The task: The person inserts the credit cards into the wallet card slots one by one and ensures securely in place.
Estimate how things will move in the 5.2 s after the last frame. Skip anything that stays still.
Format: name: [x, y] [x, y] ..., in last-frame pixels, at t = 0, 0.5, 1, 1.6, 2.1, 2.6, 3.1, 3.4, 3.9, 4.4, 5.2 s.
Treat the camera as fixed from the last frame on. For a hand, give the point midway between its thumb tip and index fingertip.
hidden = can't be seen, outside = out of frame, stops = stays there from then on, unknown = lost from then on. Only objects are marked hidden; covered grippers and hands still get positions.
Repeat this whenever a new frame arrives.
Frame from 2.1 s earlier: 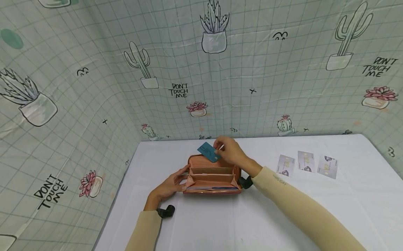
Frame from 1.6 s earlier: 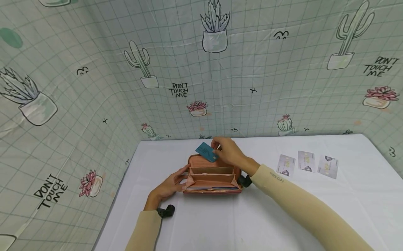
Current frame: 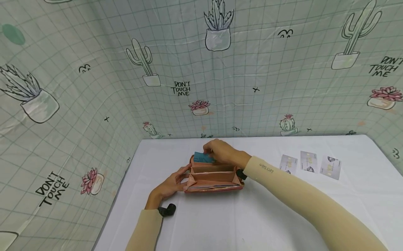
silver credit card: [288, 165] [288, 165] [288, 165] [288, 165] [288, 165] [290, 166] [290, 166] [286, 165] [278, 164] [278, 165] [257, 154]
right hand: [208, 155] [206, 160] [209, 159] [236, 152] [280, 159] [289, 164] [288, 164] [284, 162] [280, 162] [280, 161] [261, 151]

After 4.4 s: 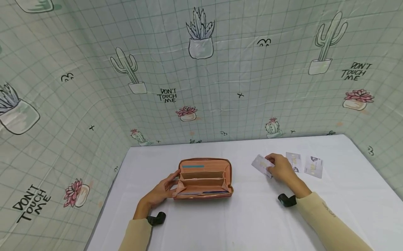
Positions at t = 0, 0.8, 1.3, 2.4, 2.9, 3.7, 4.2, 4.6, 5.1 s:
silver credit card: [263, 166] [242, 157] [226, 150] [217, 157] [215, 158] stops
right hand: [266, 163] [248, 153] [233, 147] [222, 153] [221, 154] [217, 157] stops

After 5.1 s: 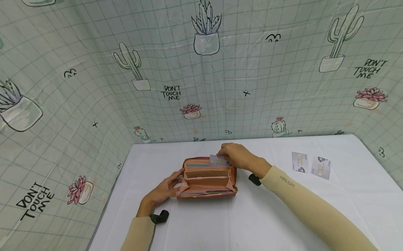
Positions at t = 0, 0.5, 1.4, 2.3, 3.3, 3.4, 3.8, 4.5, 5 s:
right hand: [222, 157] [221, 159] [220, 164] [220, 167] [250, 157] [262, 156] [295, 156] [300, 160] [297, 159]

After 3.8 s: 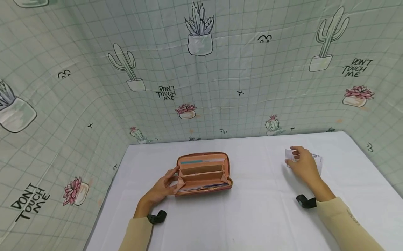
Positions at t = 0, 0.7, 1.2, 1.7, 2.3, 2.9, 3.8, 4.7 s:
silver credit card: [292, 158] [293, 158] [292, 158] [285, 158] [284, 160] [282, 164] [257, 159] [219, 154]
right hand: [288, 153] [293, 157] [290, 156] [285, 156] [285, 159] [283, 159] [259, 154] [222, 150]

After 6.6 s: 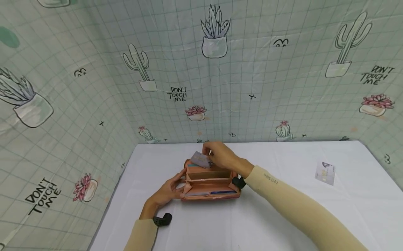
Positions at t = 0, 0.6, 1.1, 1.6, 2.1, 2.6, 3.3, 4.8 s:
silver credit card: [201, 160] [200, 162] [199, 162] [199, 163] [199, 165] [199, 165] [198, 168] [200, 169]
right hand: [207, 155] [202, 158] [201, 156] [202, 157] [202, 159] [202, 161] [201, 163] [215, 162]

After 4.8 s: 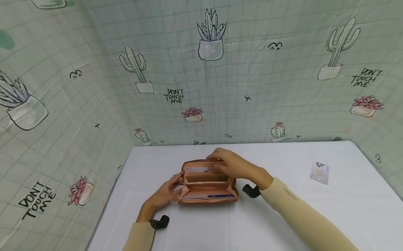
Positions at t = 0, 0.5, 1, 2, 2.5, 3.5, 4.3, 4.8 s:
silver credit card: [320, 172] [320, 172] [320, 172] [320, 173] [319, 172] [307, 169] [307, 169] [304, 172]
right hand: [212, 163] [259, 168] [300, 168] [331, 171] [321, 170] [312, 172] stops

